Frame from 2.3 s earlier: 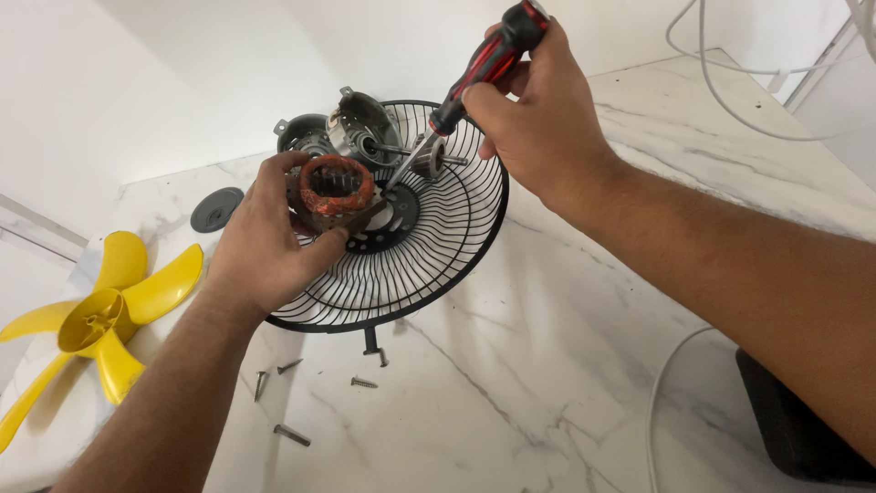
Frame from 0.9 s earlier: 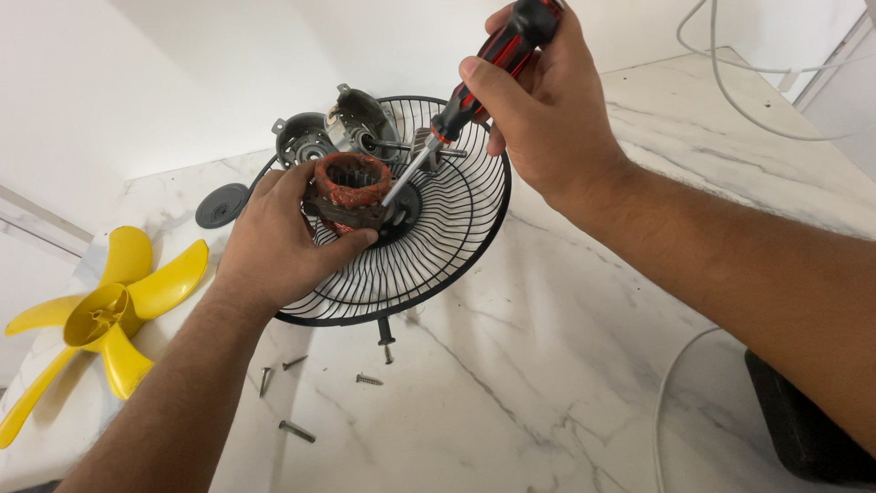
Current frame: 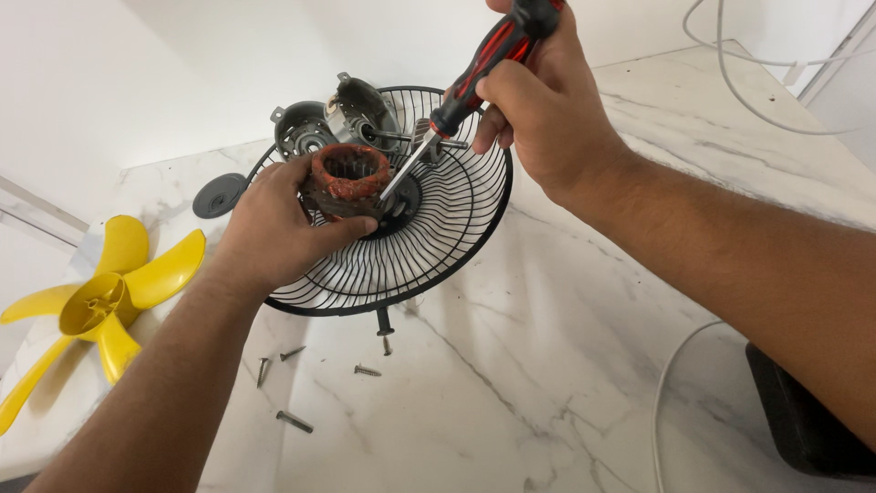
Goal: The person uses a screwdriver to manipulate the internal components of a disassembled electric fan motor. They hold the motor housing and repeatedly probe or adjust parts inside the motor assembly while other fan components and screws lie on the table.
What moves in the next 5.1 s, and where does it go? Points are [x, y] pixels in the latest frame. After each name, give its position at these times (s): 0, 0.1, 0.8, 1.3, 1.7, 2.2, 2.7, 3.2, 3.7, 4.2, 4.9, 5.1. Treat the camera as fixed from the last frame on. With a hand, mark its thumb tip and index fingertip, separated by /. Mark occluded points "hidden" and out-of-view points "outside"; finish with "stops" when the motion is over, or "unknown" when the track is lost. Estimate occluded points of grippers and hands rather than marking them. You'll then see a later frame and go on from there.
left hand: [367, 231]/[330, 164] [369, 233]/[333, 168] [366, 231]/[329, 165] [373, 232]/[317, 163] [371, 230]/[316, 164] [369, 229]/[312, 162] [369, 230]/[314, 164] [370, 230]/[314, 165] stops
right hand: [492, 79]/[495, 4] [485, 80]/[491, 4] [486, 79]/[491, 17] [479, 71]/[496, 5] [477, 61]/outside [473, 59]/[511, 16] [478, 61]/[513, 32] [478, 50]/[515, 34] [482, 57]/[516, 25] [489, 63]/[516, 12] stops

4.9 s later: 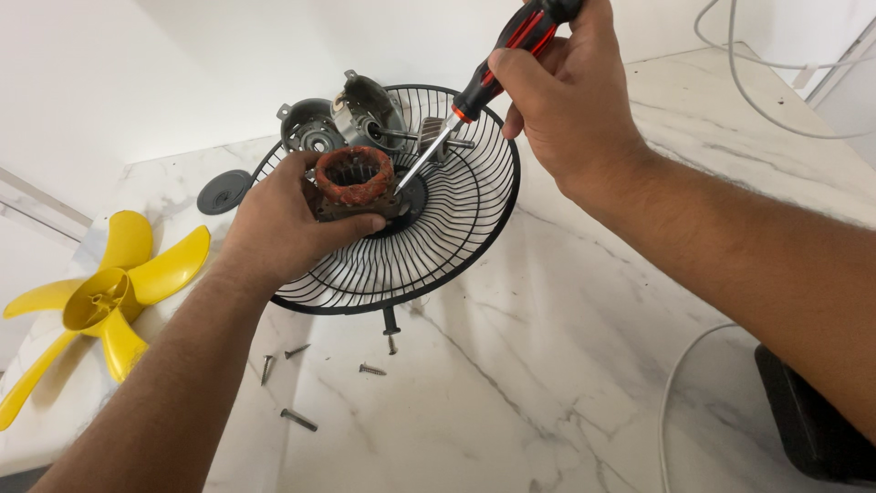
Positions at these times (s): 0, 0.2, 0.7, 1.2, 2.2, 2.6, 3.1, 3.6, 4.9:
right hand: [501, 59]/[533, 10] [499, 60]/[528, 8] [487, 65]/[531, 17] [497, 68]/[534, 39] [499, 63]/[530, 24] [494, 49]/[532, 37] [498, 44]/[528, 35] [496, 60]/[516, 19] [484, 60]/[523, 24]

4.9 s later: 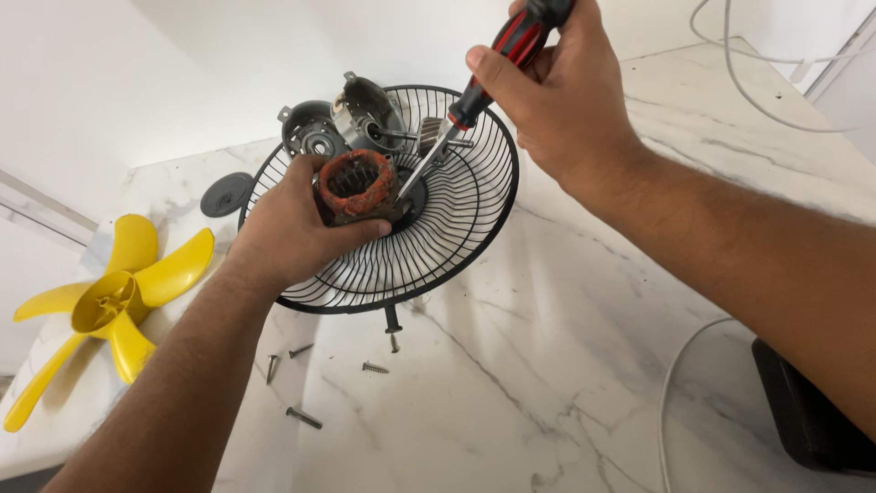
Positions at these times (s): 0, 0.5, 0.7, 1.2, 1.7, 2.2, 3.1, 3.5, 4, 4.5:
right hand: [481, 57]/[520, 20] [490, 55]/[521, 35] [491, 54]/[509, 9] [483, 71]/[518, 39] [479, 71]/[518, 25] [480, 65]/[515, 39] [475, 26]/[506, 3] [506, 45]/[510, 33] [507, 60]/[523, 50] [505, 62]/[531, 55]

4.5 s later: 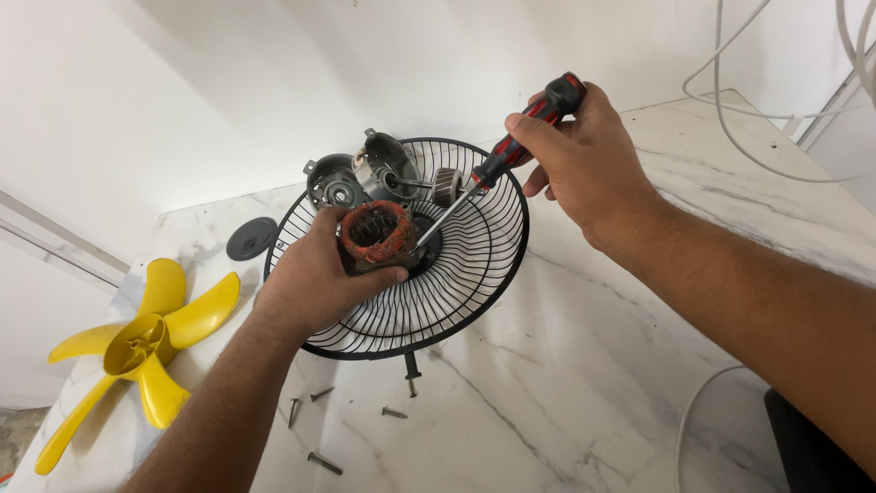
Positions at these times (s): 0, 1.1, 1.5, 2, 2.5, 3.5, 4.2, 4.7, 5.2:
right hand: [518, 125]/[541, 116] [520, 125]/[540, 107] [514, 131]/[542, 106] [513, 124]/[546, 115] [509, 125]/[539, 108] [516, 119]/[551, 107] [514, 126]/[546, 98] [514, 110]/[550, 106] [522, 128]/[548, 98]

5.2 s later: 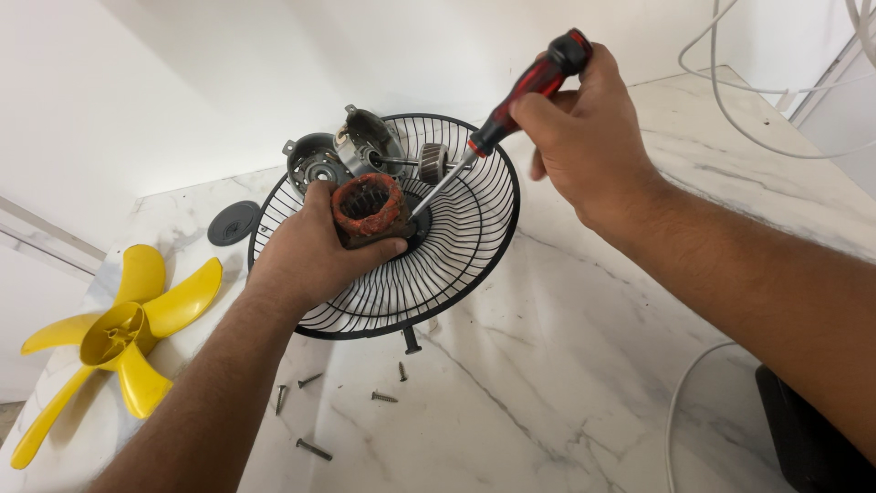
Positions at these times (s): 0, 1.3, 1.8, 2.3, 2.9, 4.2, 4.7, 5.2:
right hand: [520, 99]/[547, 69] [515, 87]/[545, 68] [529, 107]/[547, 74] [522, 98]/[545, 68] [522, 96]/[549, 71] [514, 106]/[552, 84] [520, 98]/[538, 48] [502, 114]/[546, 59]

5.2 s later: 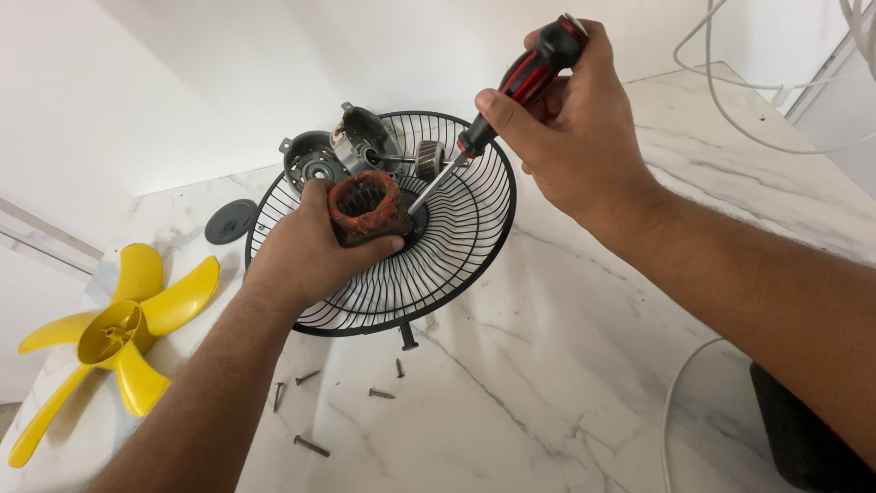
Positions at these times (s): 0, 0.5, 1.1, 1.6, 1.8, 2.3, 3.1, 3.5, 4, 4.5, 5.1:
red and black screwdriver: [495, 112] [496, 112] [495, 111] [494, 109] [492, 108] [499, 113] [499, 113] [496, 113] [528, 111] [495, 129] [483, 140]
right hand: [496, 110]/[540, 54] [506, 110]/[533, 38] [499, 107]/[530, 40] [488, 116]/[537, 73] [497, 116]/[528, 44] [492, 109]/[535, 57] [512, 106]/[534, 51] [507, 114]/[527, 45] [533, 76]/[567, 55] [496, 104]/[524, 78] [486, 115]/[513, 82]

